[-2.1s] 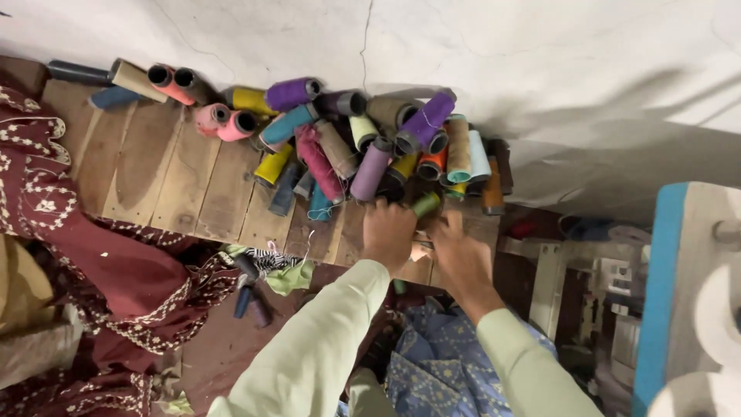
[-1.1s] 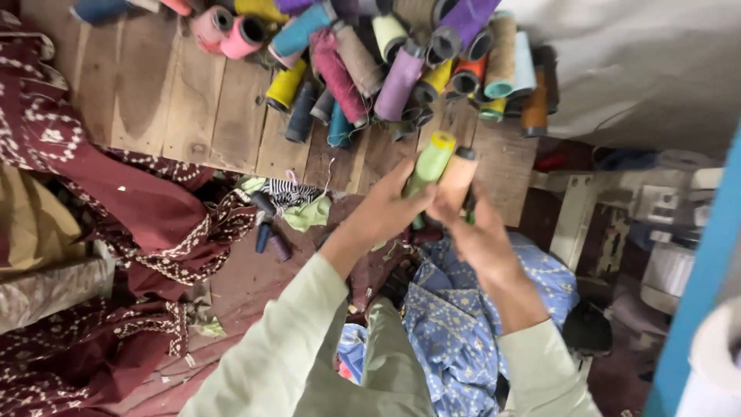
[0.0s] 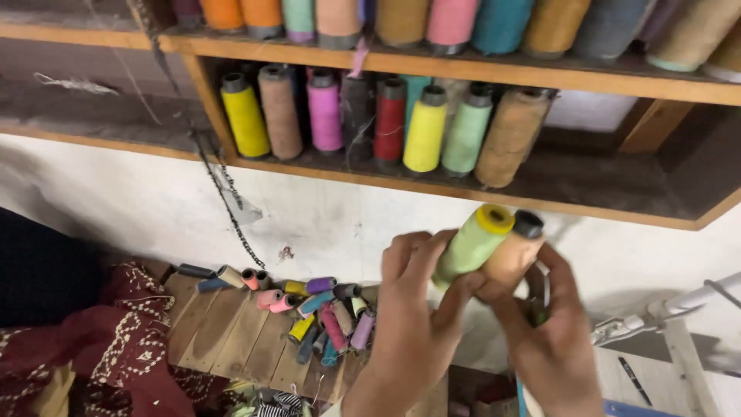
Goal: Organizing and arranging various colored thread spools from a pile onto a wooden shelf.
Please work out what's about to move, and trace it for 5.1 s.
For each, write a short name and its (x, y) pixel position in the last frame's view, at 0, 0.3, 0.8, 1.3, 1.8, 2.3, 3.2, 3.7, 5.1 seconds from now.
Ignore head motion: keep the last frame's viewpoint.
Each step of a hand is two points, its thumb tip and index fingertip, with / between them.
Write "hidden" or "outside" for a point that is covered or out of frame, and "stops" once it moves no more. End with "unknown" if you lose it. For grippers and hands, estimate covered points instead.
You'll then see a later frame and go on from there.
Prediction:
light green thread spool with yellow top: (472, 244) (554, 183) (568, 146) (548, 136) stops
peach thread spool: (511, 255) (607, 166) (607, 141) (577, 127) (569, 124) stops
green-handled thread snips: (540, 299) (650, 202) (647, 158) (606, 139) hidden hidden hidden hidden (280, 355)
dark blue-gray thread spool: (308, 344) (308, 344) (308, 344) (308, 344) (308, 344) (308, 344) (308, 344) (297, 348) (224, 374)
dark teal thread spool: (330, 353) (330, 353) (330, 353) (330, 353) (330, 353) (330, 353) (330, 353) (319, 350) (237, 371)
yellow thread spool: (301, 328) (301, 328) (301, 328) (301, 328) (301, 328) (301, 328) (301, 328) (301, 328) (273, 360)
left hand: (475, 276)/(457, 235) (601, 211)/(574, 178) (588, 180)/(577, 175) (568, 172)/(551, 171) (558, 193)/(554, 198) outside (294, 349)/(285, 351) (291, 351)/(289, 362) (234, 380)/(233, 371)
right hand: (486, 283)/(518, 239) (613, 193)/(623, 144) (609, 168)/(615, 147) (582, 156)/(592, 155) (598, 154)/(624, 144) unknown

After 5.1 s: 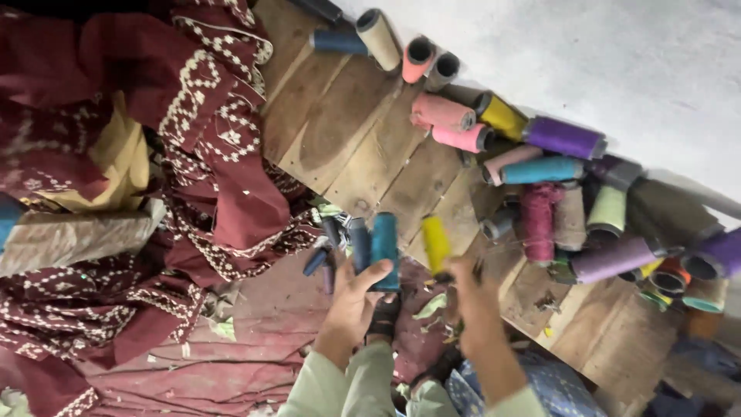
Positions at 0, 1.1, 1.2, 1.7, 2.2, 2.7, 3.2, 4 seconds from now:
yellow thread spool: (437, 244) outside hidden hidden hidden hidden hidden hidden

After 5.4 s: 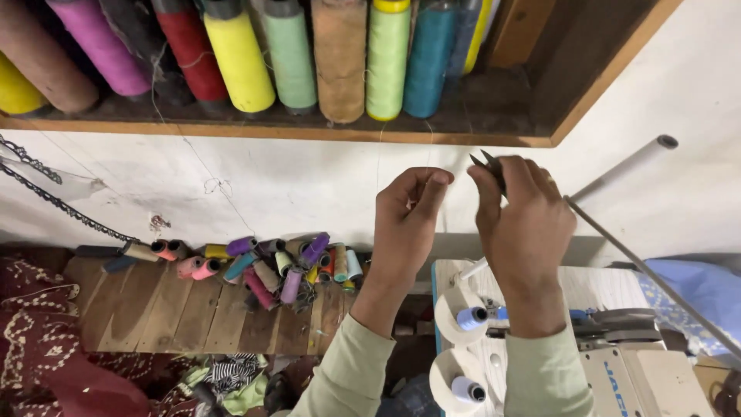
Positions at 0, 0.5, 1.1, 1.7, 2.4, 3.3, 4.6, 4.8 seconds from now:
green-handled thread snips: (491, 169) (440, 154) (429, 152) (413, 158) (433, 176) (218, 133) (161, 100) (144, 96)
left hand: (442, 171)/(455, 178) (422, 192)/(437, 203) (394, 207)/(407, 213) (386, 223)/(397, 238) (365, 237)/(378, 249) (176, 205)/(206, 206) (139, 121)/(136, 112) (123, 126)/(128, 119)
right hand: (469, 166)/(493, 178) (429, 155)/(456, 168) (424, 152)/(440, 173) (401, 156)/(427, 176) (410, 168)/(436, 189) (213, 136)/(248, 152) (168, 110)/(190, 110) (151, 104)/(178, 109)

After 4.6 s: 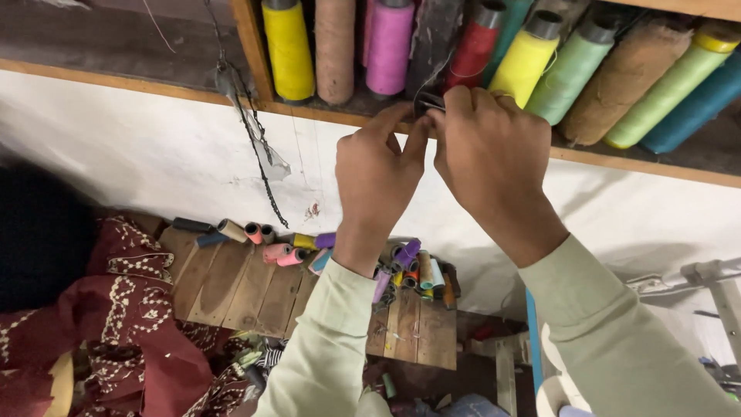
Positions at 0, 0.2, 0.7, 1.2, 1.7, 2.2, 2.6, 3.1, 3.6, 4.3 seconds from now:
green-handled thread snips: (432, 102) (422, 98) (439, 100) (458, 103) hidden hidden hidden (312, 249) (294, 246) (270, 243)
turquoise thread spool: (321, 261) (321, 261) (321, 261) (321, 261) (321, 261) (321, 261) (321, 261) (298, 246) (265, 255) (237, 293)
bright pink thread spool: (292, 257) (292, 257) (292, 257) (292, 257) (292, 257) (292, 257) (292, 257) (287, 254) (274, 278) (242, 306)
salmon thread spool: (277, 251) (277, 251) (277, 251) (277, 251) (277, 251) (277, 251) (277, 251) (277, 251) (277, 251) (260, 249)
left hand: (418, 121)/(410, 111) (405, 124)/(413, 118) (371, 200)/(381, 197) (359, 283)/(346, 261) (310, 330)/(323, 302) (301, 370)/(313, 357) (281, 290)/(282, 282) (277, 249)/(281, 257) (256, 268)/(261, 263) (233, 288)/(239, 279)
right hand: (434, 112)/(459, 115) (427, 105)/(450, 112) (427, 108)/(452, 101) (444, 108)/(468, 107) (404, 230)/(410, 233) (350, 352)/(352, 361) (311, 272)/(304, 264) (302, 252)/(298, 238) (261, 258)/(266, 252) (258, 255)/(264, 241)

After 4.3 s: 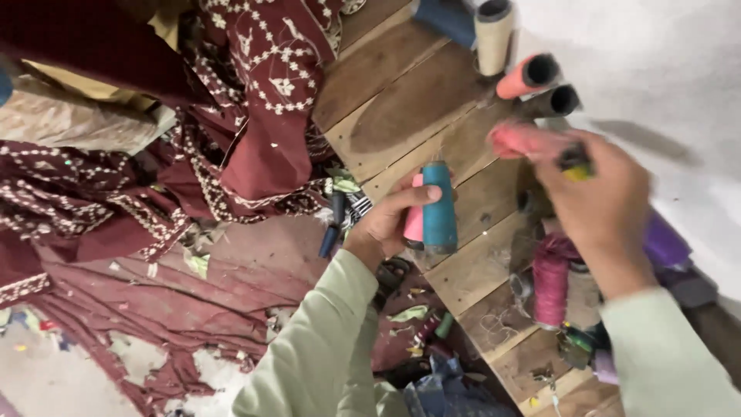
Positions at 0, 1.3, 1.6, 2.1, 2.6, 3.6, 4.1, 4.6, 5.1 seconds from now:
green-handled thread snips: (573, 160) (466, 266) hidden hidden hidden hidden hidden hidden hidden
turquoise thread spool: (438, 208) (399, 229) (422, 180) (433, 332) outside hidden hidden hidden hidden
bright pink thread spool: (415, 211) (372, 219) (394, 169) hidden hidden hidden hidden hidden hidden
salmon thread spool: (527, 141) (473, 182) (469, 175) (483, 336) outside hidden hidden hidden hidden
left hand: (438, 196)/(451, 171) (418, 225)/(407, 191) (435, 171)/(430, 138) (448, 283)/(438, 287) outside unknown
right hand: (525, 162)/(559, 139) (446, 252)/(461, 277) (472, 162)/(487, 180) (464, 346)/(446, 340) outside unknown

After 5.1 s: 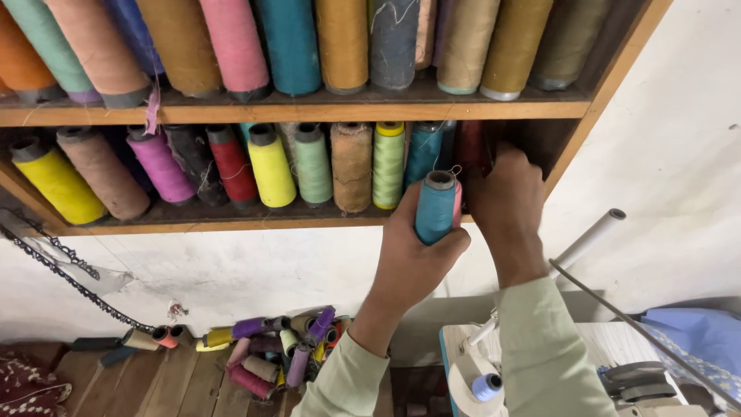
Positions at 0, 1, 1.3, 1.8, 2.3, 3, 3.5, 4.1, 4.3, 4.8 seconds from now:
green-handled thread snips: hidden (519, 243) (508, 206) (494, 187) (493, 189) (500, 213) (492, 214) (506, 199) (505, 197) (507, 270)
turquoise thread spool: (437, 207) (477, 192) (458, 189) (443, 196) (452, 185) (461, 167) (464, 163) (468, 157) stops
bright pink thread spool: (457, 204) (504, 198) (488, 172) (470, 164) (477, 154) (481, 155) (498, 170) (500, 164) (500, 162) (493, 174)
salmon thread spool: (469, 145) (461, 168) hidden hidden hidden hidden hidden hidden hidden hidden
left hand: (459, 241)/(454, 201) (500, 224)/(463, 210) (490, 215)/(428, 205) (474, 228)/(426, 213) (474, 214)/(435, 188) (462, 207)/(442, 193) (448, 206)/(441, 196) (460, 198)/(453, 198) (455, 200)/(453, 192) (455, 280)/(457, 242)
right hand: (477, 171)/(485, 169) (476, 248)/(474, 225) (477, 214)/(484, 215) (462, 199)/(482, 210) (479, 206)/(488, 206) (467, 210)/(478, 194) (461, 214)/(473, 204) (478, 199)/(485, 200) (482, 197)/(488, 200) (483, 240)/(479, 233)

